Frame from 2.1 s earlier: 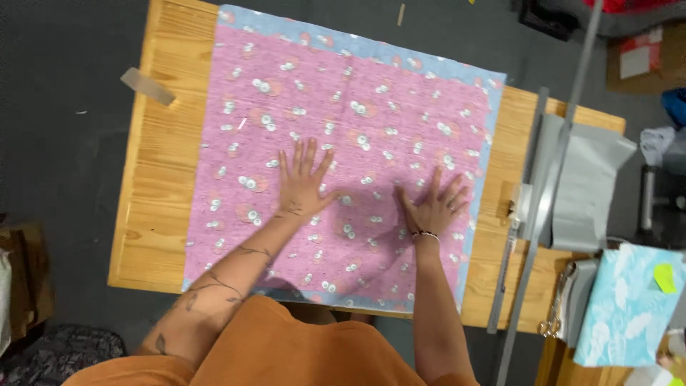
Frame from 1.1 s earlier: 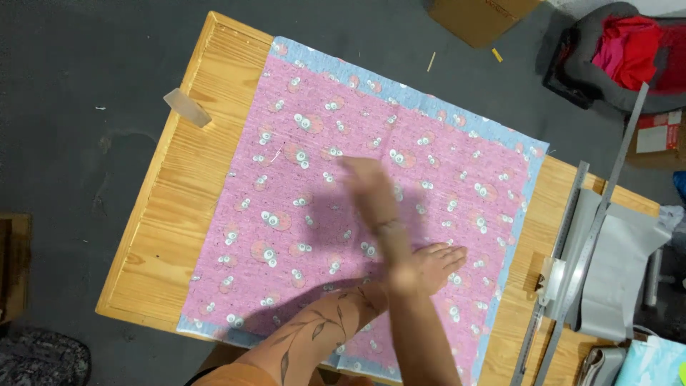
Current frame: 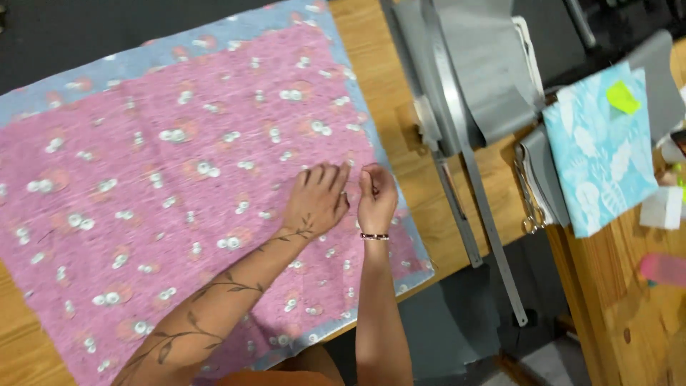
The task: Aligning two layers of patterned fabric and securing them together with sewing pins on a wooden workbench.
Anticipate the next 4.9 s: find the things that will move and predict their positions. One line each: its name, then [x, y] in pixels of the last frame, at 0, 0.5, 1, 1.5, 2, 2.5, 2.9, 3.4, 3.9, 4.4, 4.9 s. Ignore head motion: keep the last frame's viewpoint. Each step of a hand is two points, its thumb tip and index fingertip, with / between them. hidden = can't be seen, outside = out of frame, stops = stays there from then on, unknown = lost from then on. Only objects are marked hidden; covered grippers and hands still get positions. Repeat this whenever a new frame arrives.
sewing pin: [364, 169] [366, 165] [366, 163] [366, 163] [361, 162] [362, 147] [366, 154] hidden hidden hidden hidden
left hand: [343, 196]/[347, 165] [356, 170]/[354, 163] [360, 155]/[362, 147] [361, 163]/[365, 146] [352, 161]/[361, 146] [350, 160]/[361, 150] [357, 164]/[365, 157] [274, 264]/[272, 227] [202, 366]/[186, 330] [169, 360]/[145, 330] [166, 369]/[136, 340]
right hand: [365, 171]/[365, 169] [366, 165]/[367, 164] [367, 165]/[366, 163] [374, 162]/[372, 162] [371, 158]/[370, 160] [364, 143]/[375, 146] [379, 162]/[377, 159] [312, 178]/[341, 141] [320, 181]/[329, 164] [187, 333]/[184, 300] [345, 257]/[376, 233]

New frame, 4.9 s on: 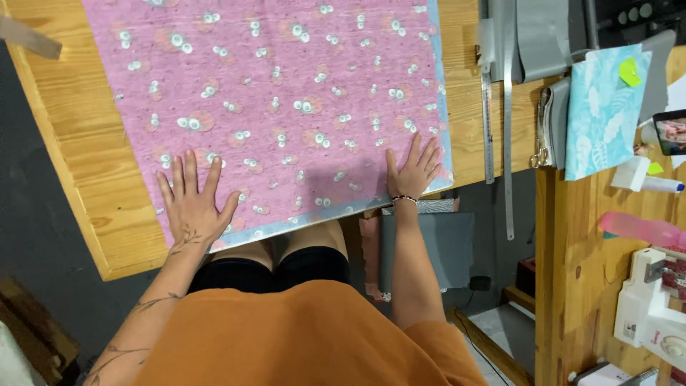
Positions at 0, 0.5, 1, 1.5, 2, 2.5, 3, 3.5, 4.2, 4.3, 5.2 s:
sewing pin: hidden hidden hidden hidden hidden hidden hidden [153, 53] [377, 95] [386, 106] [442, 165]
left hand: [238, 194]/[220, 159] [261, 177]/[231, 146] [428, 124]/[437, 88] [433, 132]/[443, 77] [433, 122]/[438, 62] [434, 133]/[425, 115] [398, 146]/[406, 130] [332, 91]/[328, 77] [409, 128]/[403, 121] [425, 141]/[418, 135] [431, 165]/[452, 152]
right hand: [387, 151]/[418, 133] [380, 154]/[420, 133] [383, 151]/[424, 127] [385, 160]/[431, 136] [385, 161]/[430, 138] [382, 167]/[417, 150] [401, 98]/[404, 98] [153, 60]/[147, 45] [376, 97]/[380, 97] [388, 104]/[388, 106] [443, 166]/[445, 164]

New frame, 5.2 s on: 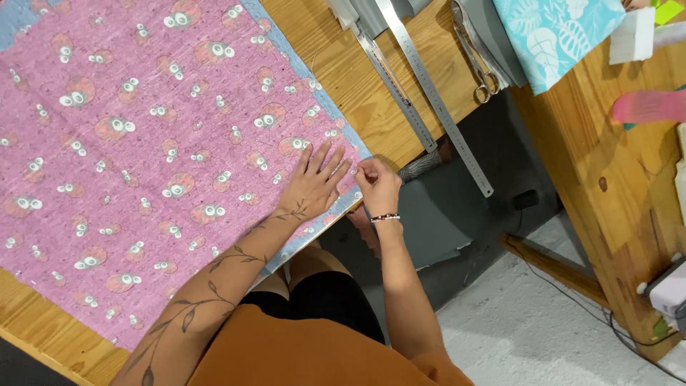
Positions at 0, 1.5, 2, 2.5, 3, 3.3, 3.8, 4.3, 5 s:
sewing pin: [356, 170] [357, 168] [355, 165] [352, 157] hidden hidden hidden hidden hidden
left hand: [335, 184]/[351, 160] [340, 185]/[357, 165] [340, 190]/[345, 156] [342, 188]/[347, 160] [343, 198]/[337, 175] [330, 200]/[325, 187] [152, 197]/[122, 180] outside outside
right hand: [358, 171]/[359, 168] [358, 167]/[358, 167] [357, 165]/[356, 165] [347, 158]/[362, 154] [257, 150]/[261, 133] [257, 135]/[262, 131] [218, 135]/[223, 139] [184, 143]/[188, 151] [141, 44]/[125, 39]

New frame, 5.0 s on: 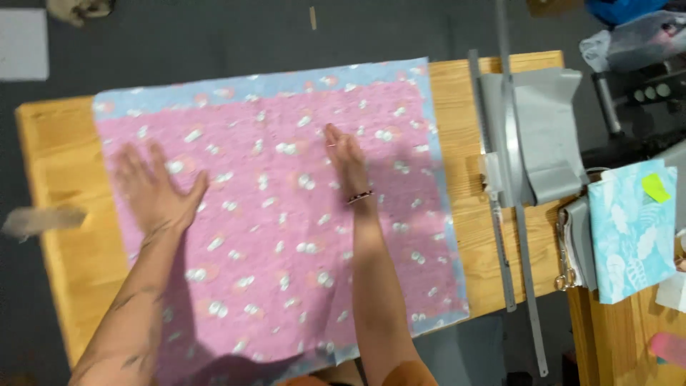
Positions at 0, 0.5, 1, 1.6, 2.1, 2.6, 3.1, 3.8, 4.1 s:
left hand: [205, 175]/[150, 141] [213, 163]/[157, 139] [412, 147]/[414, 126] [429, 161]/[418, 102] [415, 133]/[416, 99] [408, 122]/[414, 90] [409, 123]/[414, 89] [408, 130]/[413, 95] [407, 129]/[413, 98]
right hand: [346, 137]/[332, 127] [409, 109]/[404, 112] [424, 110]/[416, 111] [433, 134]/[435, 131] [426, 129]/[430, 126] [412, 118]/[413, 120] [413, 118]/[412, 118] [412, 111]/[413, 113] [414, 111]/[414, 111]

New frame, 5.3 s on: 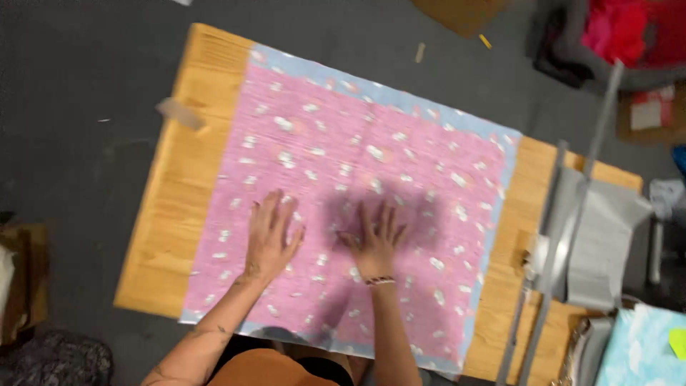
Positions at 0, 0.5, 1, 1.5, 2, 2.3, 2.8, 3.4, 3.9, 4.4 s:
clear plastic pin box: [180, 114] [174, 91] [242, 184] [243, 192] [253, 188] [254, 186] [195, 138] stops
sewing pin: hidden hidden hidden hidden [260, 184] [272, 184] [319, 197] [368, 176] [360, 123] [378, 124]
left hand: [302, 225]/[295, 199] [212, 106]/[160, 57] [253, 184]/[260, 165] [240, 185]/[255, 174] [244, 194]/[262, 173] [258, 199]/[267, 175] [219, 146]/[202, 116] [264, 181]/[266, 174] [315, 112]/[303, 85] [330, 110]/[287, 74]
right hand: [340, 232]/[361, 203] [337, 230]/[356, 202] [258, 180]/[260, 169] [251, 189]/[261, 181] [260, 188]/[264, 178] [270, 188]/[274, 179] [317, 197]/[322, 192] [374, 177]/[365, 175] [362, 125]/[360, 125] [380, 127]/[376, 128]

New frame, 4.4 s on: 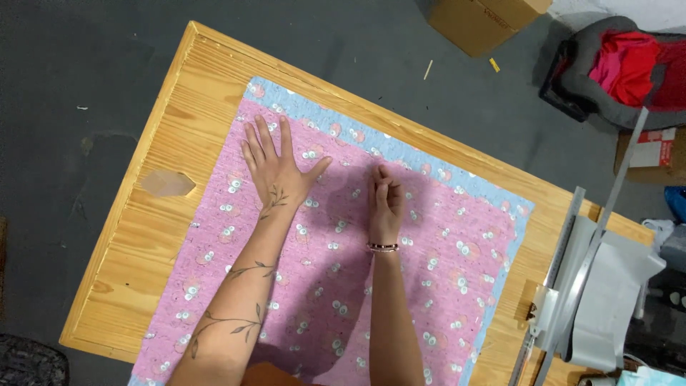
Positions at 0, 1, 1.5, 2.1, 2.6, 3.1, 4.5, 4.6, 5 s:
sewing pin: [383, 180] [322, 149] [319, 140] [326, 210] [329, 231] [418, 191] [505, 227] [505, 228] [477, 201]
left hand: [330, 162]/[283, 117] [325, 157]/[286, 120] [317, 163]/[301, 137] [317, 166]/[302, 133] [346, 179]/[338, 148] [362, 187]/[341, 144] [463, 243]/[477, 221] [458, 240]/[470, 215] [458, 238]/[469, 211]
right hand: [385, 184]/[380, 185] [319, 146]/[321, 142] [319, 141]/[317, 139] [316, 205]/[321, 202] [325, 237]/[323, 237] [434, 199]/[427, 186] [505, 231]/[504, 230] [504, 230]/[504, 230] [484, 201]/[489, 196]

